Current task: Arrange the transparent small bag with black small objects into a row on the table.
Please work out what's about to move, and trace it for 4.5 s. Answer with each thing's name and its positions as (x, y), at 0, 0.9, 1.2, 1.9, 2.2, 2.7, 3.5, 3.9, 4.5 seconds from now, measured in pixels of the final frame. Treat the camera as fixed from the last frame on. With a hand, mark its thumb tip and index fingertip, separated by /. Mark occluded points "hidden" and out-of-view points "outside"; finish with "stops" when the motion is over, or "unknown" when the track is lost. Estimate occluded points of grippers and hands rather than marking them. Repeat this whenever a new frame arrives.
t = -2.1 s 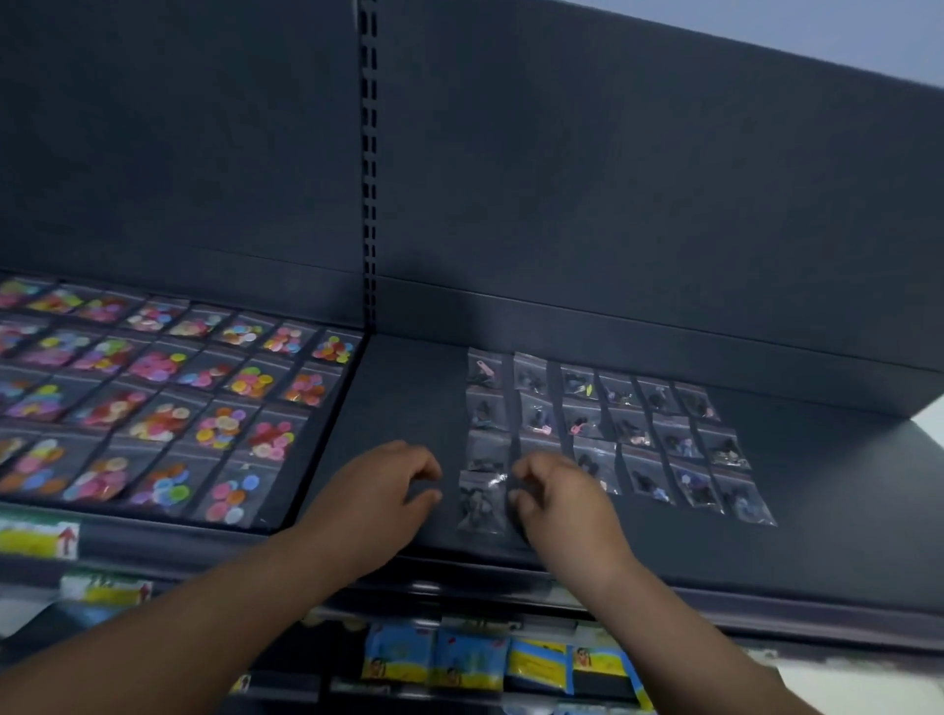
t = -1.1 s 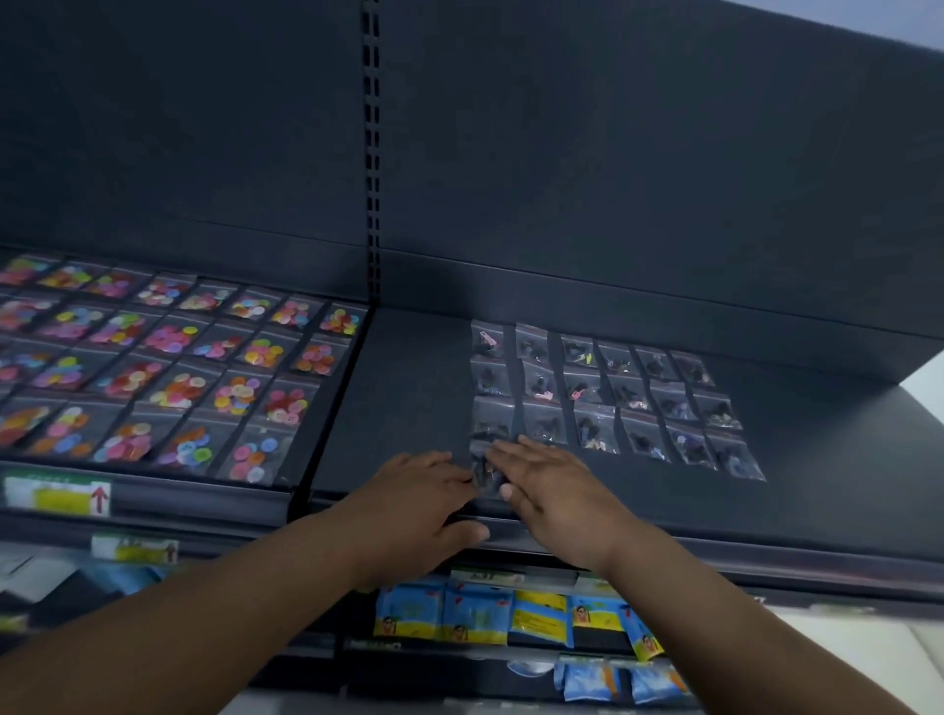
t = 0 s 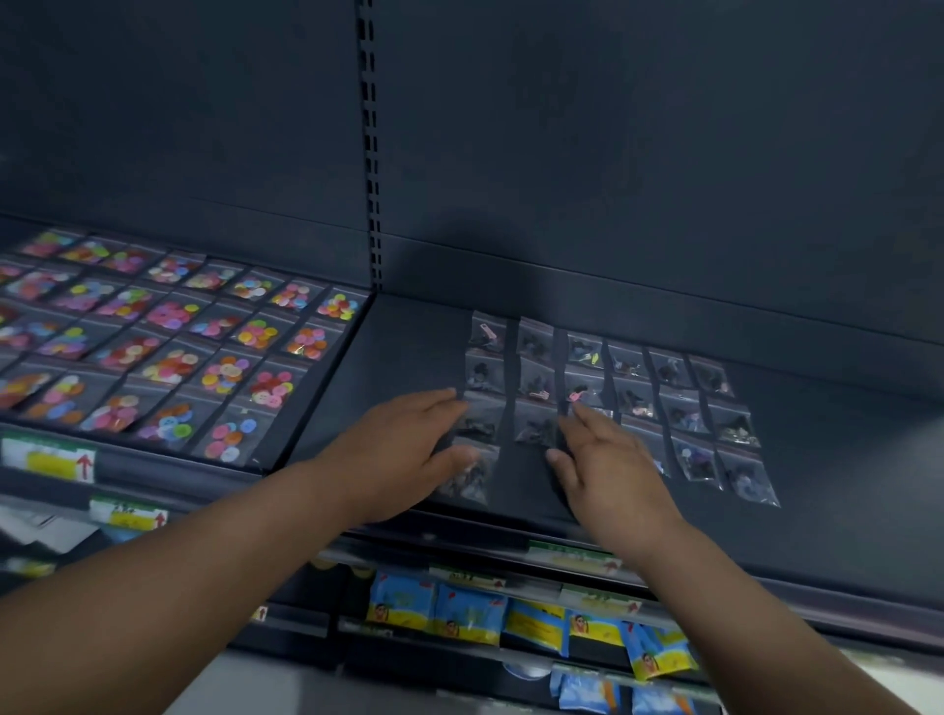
small clear bag of dark pieces: hidden outside outside outside outside outside outside (34, 519) (488, 475)
clear bag of black and white pieces: hidden outside outside outside outside outside outside outside (486, 552)
clear bag with pink and metal pieces: hidden outside outside outside outside outside outside outside (509, 575)
left hand: (478, 445)/(473, 388) outside outside outside outside outside outside outside (478, 473)/(470, 476)
right hand: (550, 446)/(556, 411) outside outside outside outside outside outside (2, 593)/outside (524, 573)/(497, 569)

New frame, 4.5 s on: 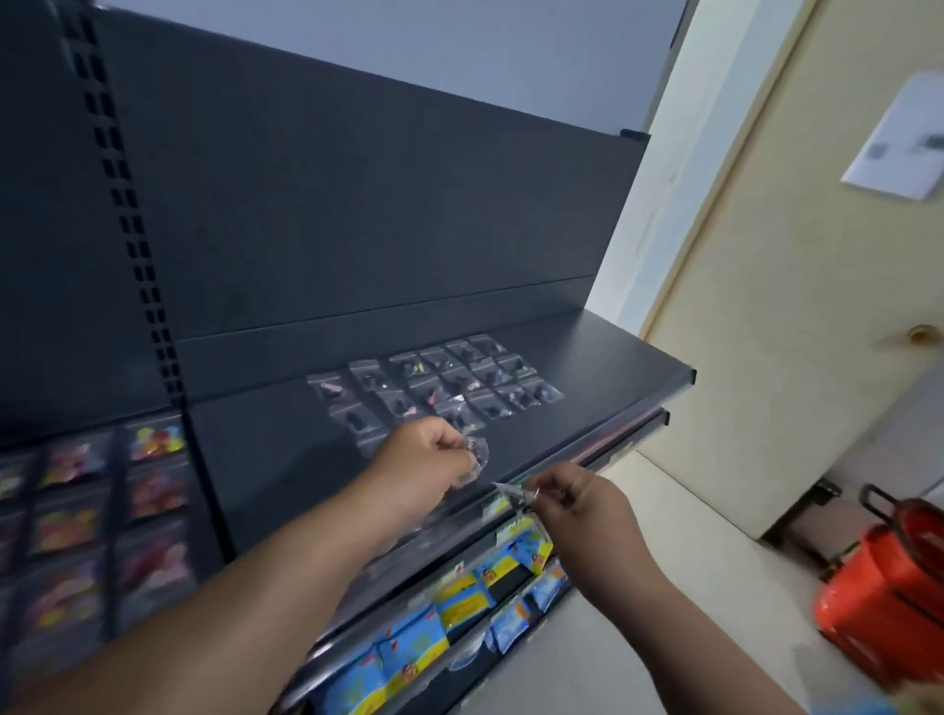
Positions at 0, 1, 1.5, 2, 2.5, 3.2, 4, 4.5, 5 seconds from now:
small clear bag of dark pieces: (470, 458) (318, 453) (352, 416) (424, 408) (448, 445) (449, 472) (457, 474) stops
clear bag of black and white pieces: (512, 494) hidden hidden hidden (308, 491) (308, 491) (344, 455) (366, 433) (421, 420)
clear bag with pink and metal pieces: (525, 500) (402, 473) (344, 461) stops
left hand: (469, 459)/(471, 462) (314, 429)/(311, 434) (348, 425)/(347, 413) (417, 385)/(408, 372) (424, 437)/(421, 427) (434, 478)/(429, 469) (290, 486)/(283, 493) (393, 434)/(367, 407) (427, 417)/(418, 419)
right hand: (530, 493)/(522, 499) (321, 438)/(295, 426) (370, 406)/(380, 400) (427, 406)/(423, 401) (452, 436)/(460, 427) (456, 473)/(443, 468) (374, 454)/(359, 449) (376, 424)/(375, 408) (421, 399)/(429, 395)

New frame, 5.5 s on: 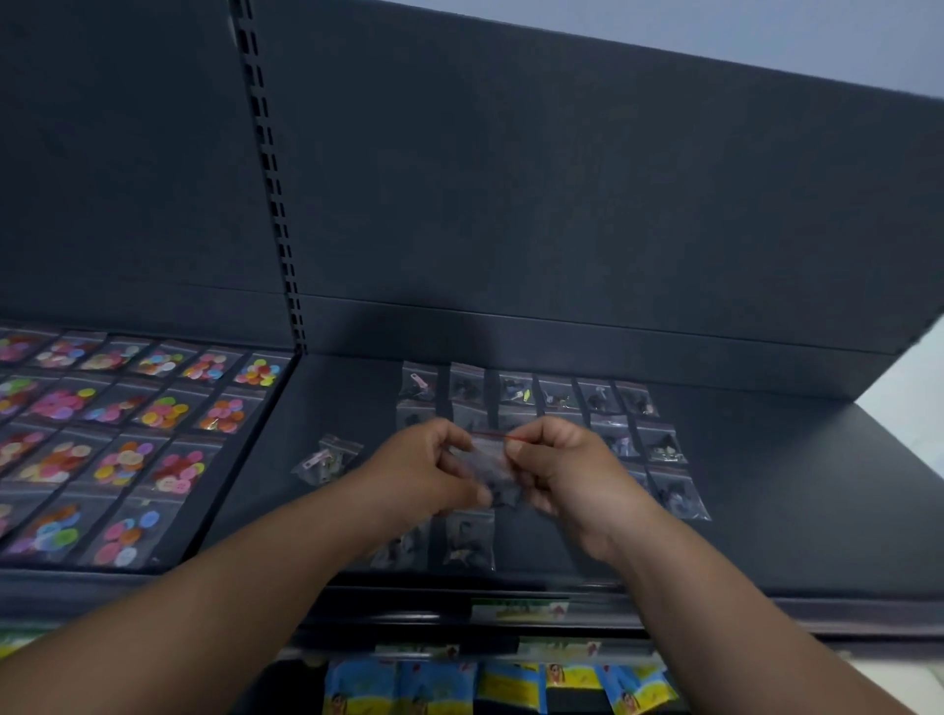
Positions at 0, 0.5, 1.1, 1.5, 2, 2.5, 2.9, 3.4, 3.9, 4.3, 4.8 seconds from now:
clear bag of black and white pieces: (491, 469) (538, 535) (526, 544) (528, 546) (528, 546) (528, 546) (528, 546) (538, 544) (546, 545) (542, 543) (532, 543)
clear bag with pink and metal pieces: (327, 460) (333, 453) (339, 445) (368, 456) (469, 453) (566, 477) (595, 545) (589, 548) (592, 550) stops
left hand: (489, 498)/(481, 456) (415, 442)/(408, 427) (345, 442)/(325, 432) (369, 445)/(369, 441) (481, 460)/(471, 469) (539, 482)/(518, 453) (537, 495)/(529, 467) (555, 535)/(560, 532) (563, 538)/(570, 533) (553, 530)/(558, 508) (506, 500)/(505, 464)
right hand: (505, 449)/(504, 446) (550, 507)/(548, 494) (513, 528)/(521, 530) (465, 472)/(464, 468) (469, 440)/(477, 446) (561, 463)/(567, 461) (599, 518)/(602, 508) (591, 540)/(583, 533) (595, 539)/(586, 533) (601, 518)/(591, 508) (606, 473)/(576, 448)

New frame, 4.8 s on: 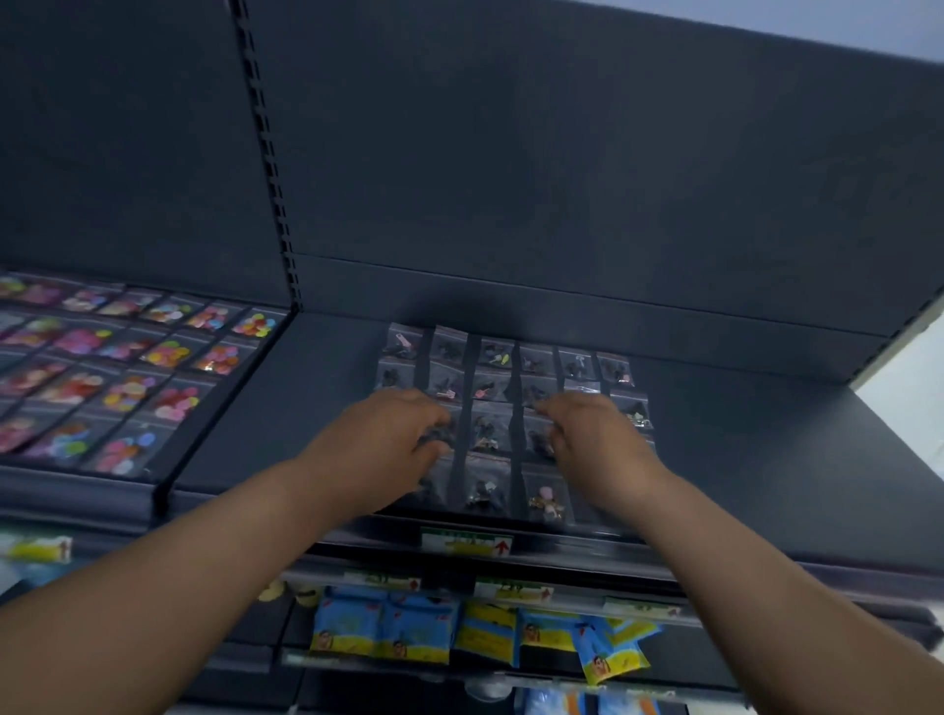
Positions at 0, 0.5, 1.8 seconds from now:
left hand: (450, 434)/(458, 405) (464, 384)/(482, 383) (470, 398)/(497, 389)
right hand: (556, 422)/(534, 400) (547, 414)/(500, 374) (542, 407)/(500, 369)

